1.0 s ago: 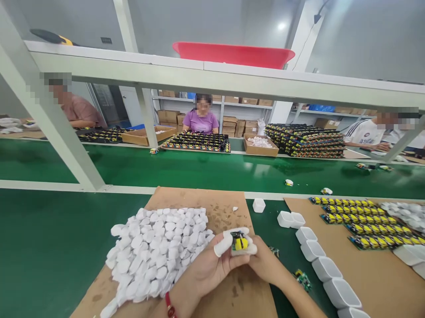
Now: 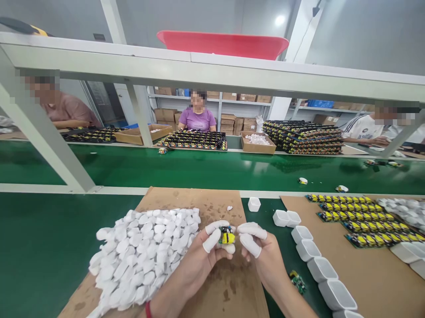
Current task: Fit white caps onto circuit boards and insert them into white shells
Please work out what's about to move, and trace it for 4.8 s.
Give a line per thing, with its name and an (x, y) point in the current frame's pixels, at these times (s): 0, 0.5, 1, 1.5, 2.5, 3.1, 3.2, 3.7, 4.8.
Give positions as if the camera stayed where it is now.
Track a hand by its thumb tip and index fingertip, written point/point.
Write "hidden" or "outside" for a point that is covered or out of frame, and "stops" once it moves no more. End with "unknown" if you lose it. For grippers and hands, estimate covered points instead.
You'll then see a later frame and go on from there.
green circuit board with yellow transformer: (227, 237) (228, 240) (234, 242) (238, 246) (237, 254) (236, 267) (236, 267) (243, 278) (241, 280)
small white cap: hidden hidden hidden (250, 243) (251, 244) (241, 258) (241, 259) (252, 273) (250, 276)
left hand: (223, 229)/(229, 224) (239, 252)/(235, 231) (241, 244)/(240, 233) (241, 246)/(242, 238) (239, 251)/(242, 248) (242, 263)/(244, 261) (242, 262)/(243, 260) (256, 283)/(250, 278) (251, 278)/(253, 256)
right hand: (237, 239)/(239, 230) (245, 229)/(242, 219) (245, 234)/(242, 227) (247, 249)/(246, 237) (247, 251)/(251, 242) (257, 270)/(245, 254) (256, 269)/(244, 255) (253, 267)/(237, 265) (248, 300)/(227, 259)

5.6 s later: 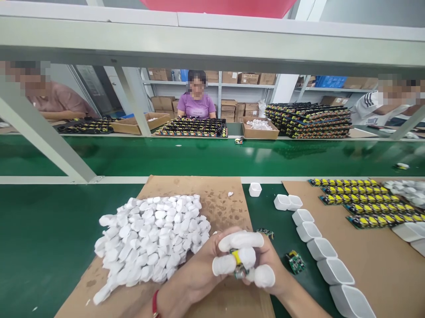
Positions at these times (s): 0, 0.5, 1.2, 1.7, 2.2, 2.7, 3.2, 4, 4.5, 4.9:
green circuit board with yellow transformer: (238, 262) (239, 271) (245, 303) (243, 284) (243, 286) (243, 284) (243, 283) (242, 280) (243, 271) (242, 274)
small white cap: (247, 257) (250, 268) (256, 292) (249, 271) (249, 274) (251, 270) (253, 283) (247, 273) (252, 277) (252, 283)
left hand: (253, 266)/(243, 255) (239, 257)/(243, 276) (247, 275)/(240, 290) (245, 265)/(237, 285) (250, 275)/(249, 253) (256, 261)/(233, 264) (261, 287)/(250, 264) (255, 279)/(250, 260) (261, 291)/(255, 254) (263, 300)/(246, 266)
right hand: (243, 284)/(236, 242) (268, 299)/(245, 268) outside/(241, 293) (288, 309)/(243, 273) (255, 309)/(236, 282) (257, 315)/(245, 297) outside/(239, 275) outside/(229, 254) (267, 295)/(244, 271) (266, 313)/(241, 296)

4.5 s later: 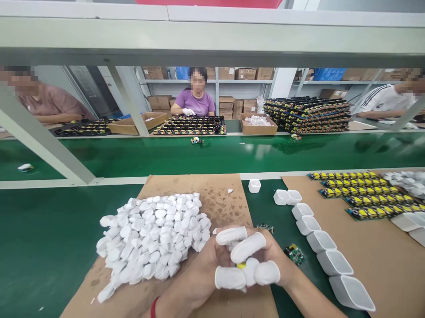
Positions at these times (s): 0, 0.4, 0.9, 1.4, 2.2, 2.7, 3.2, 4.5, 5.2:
green circuit board with yellow transformer: (242, 266) (240, 269) (239, 272) (237, 276) (243, 294) (248, 297) (245, 281) (239, 281) (247, 271)
small white cap: (251, 271) (251, 277) (250, 279) (247, 268) (253, 282) (259, 281) (251, 266) (249, 280) (257, 281)
left hand: (259, 284)/(254, 249) (262, 293)/(245, 261) (257, 292)/(243, 265) (244, 256)/(255, 266) (241, 269)/(257, 281) (248, 271)/(242, 287) (249, 257)/(245, 270) (254, 279)/(244, 262) (262, 307)/(257, 263)
right hand: (265, 288)/(242, 266) (264, 305)/(239, 290) (263, 290)/(244, 284) outside/(238, 278) outside/(240, 276) outside/(246, 297) outside/(239, 275) outside/(236, 273) outside/(225, 263)

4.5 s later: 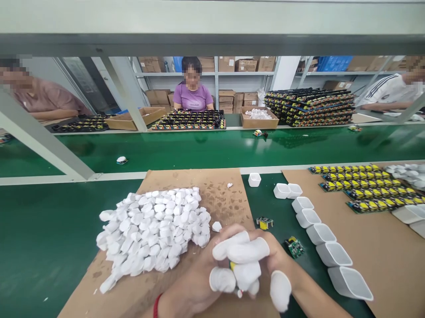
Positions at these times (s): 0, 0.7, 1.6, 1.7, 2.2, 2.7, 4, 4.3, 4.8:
green circuit board with yellow transformer: (237, 274) (246, 264) (238, 264) (231, 239) (250, 195) (290, 180) (250, 226) (244, 232) (245, 236)
small white cap: (247, 273) (255, 274) (246, 279) (241, 246) (254, 202) hidden (262, 228) (257, 233) (257, 238)
white plastic shell: (254, 179) (254, 179) (254, 179) (254, 179) (254, 179) (257, 177) (238, 225) (238, 232) (239, 235)
left hand: (252, 272)/(243, 255) (260, 300)/(255, 256) (256, 304)/(248, 251) (248, 256)/(241, 234) (230, 186)/(235, 190) (259, 185)/(257, 181) (246, 238)/(240, 216) (252, 243)/(244, 222) (251, 244)/(245, 224)
right hand: outside/(234, 267) (300, 312)/(224, 256) (256, 269)/(231, 263) (253, 244)/(229, 226) (251, 201)/(250, 186) (292, 181)/(290, 172) (253, 236)/(252, 213) (250, 245)/(244, 220) (253, 250)/(249, 224)

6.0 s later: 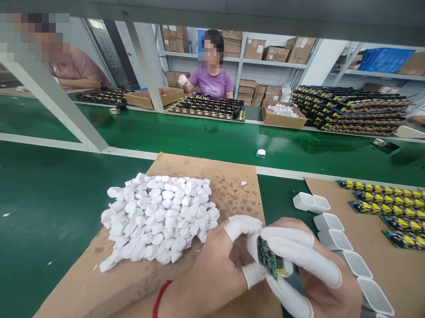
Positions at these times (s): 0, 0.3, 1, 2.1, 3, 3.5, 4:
green circuit board with yellow transformer: (269, 258) (268, 254) (269, 263) (275, 252) (268, 246) (281, 268) (281, 267)
small white cap: (287, 267) (284, 263) (287, 269) (286, 260) (281, 256) (291, 283) (290, 285)
white plastic shell: (255, 247) (255, 247) (258, 255) (267, 263) (270, 267) (271, 289) (276, 292)
left hand: (267, 265)/(266, 234) (267, 265)/(265, 238) (272, 276)/(269, 245) (286, 288)/(276, 255) (289, 288)/(284, 261) outside/(286, 281) (280, 311)/(273, 285)
right hand: (277, 271)/(274, 247) (273, 261)/(267, 243) (272, 268)/(268, 251) (274, 276)/(271, 237) (293, 288)/(281, 238) outside/(268, 260) outside/(275, 247)

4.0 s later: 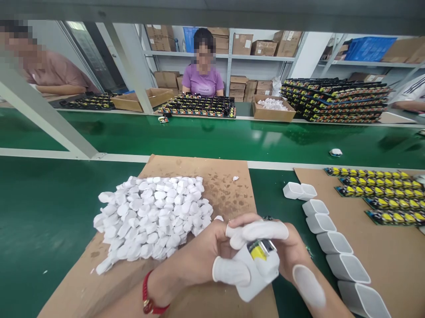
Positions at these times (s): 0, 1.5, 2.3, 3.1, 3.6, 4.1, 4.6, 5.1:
green circuit board with yellow transformer: (260, 250) (248, 240) (247, 237) (243, 239) (241, 241) (251, 246) (242, 240) (249, 240)
white plastic shell: (256, 272) (250, 253) (246, 237) (241, 238) (241, 240) (249, 247) (240, 237) (247, 237)
left hand: (258, 287)/(256, 267) (257, 278)/(256, 240) (255, 249)/(251, 228) (242, 238)/(247, 226) (241, 238)/(241, 228) (243, 244)/(252, 234) (243, 233)/(244, 224) (247, 236)/(251, 227)

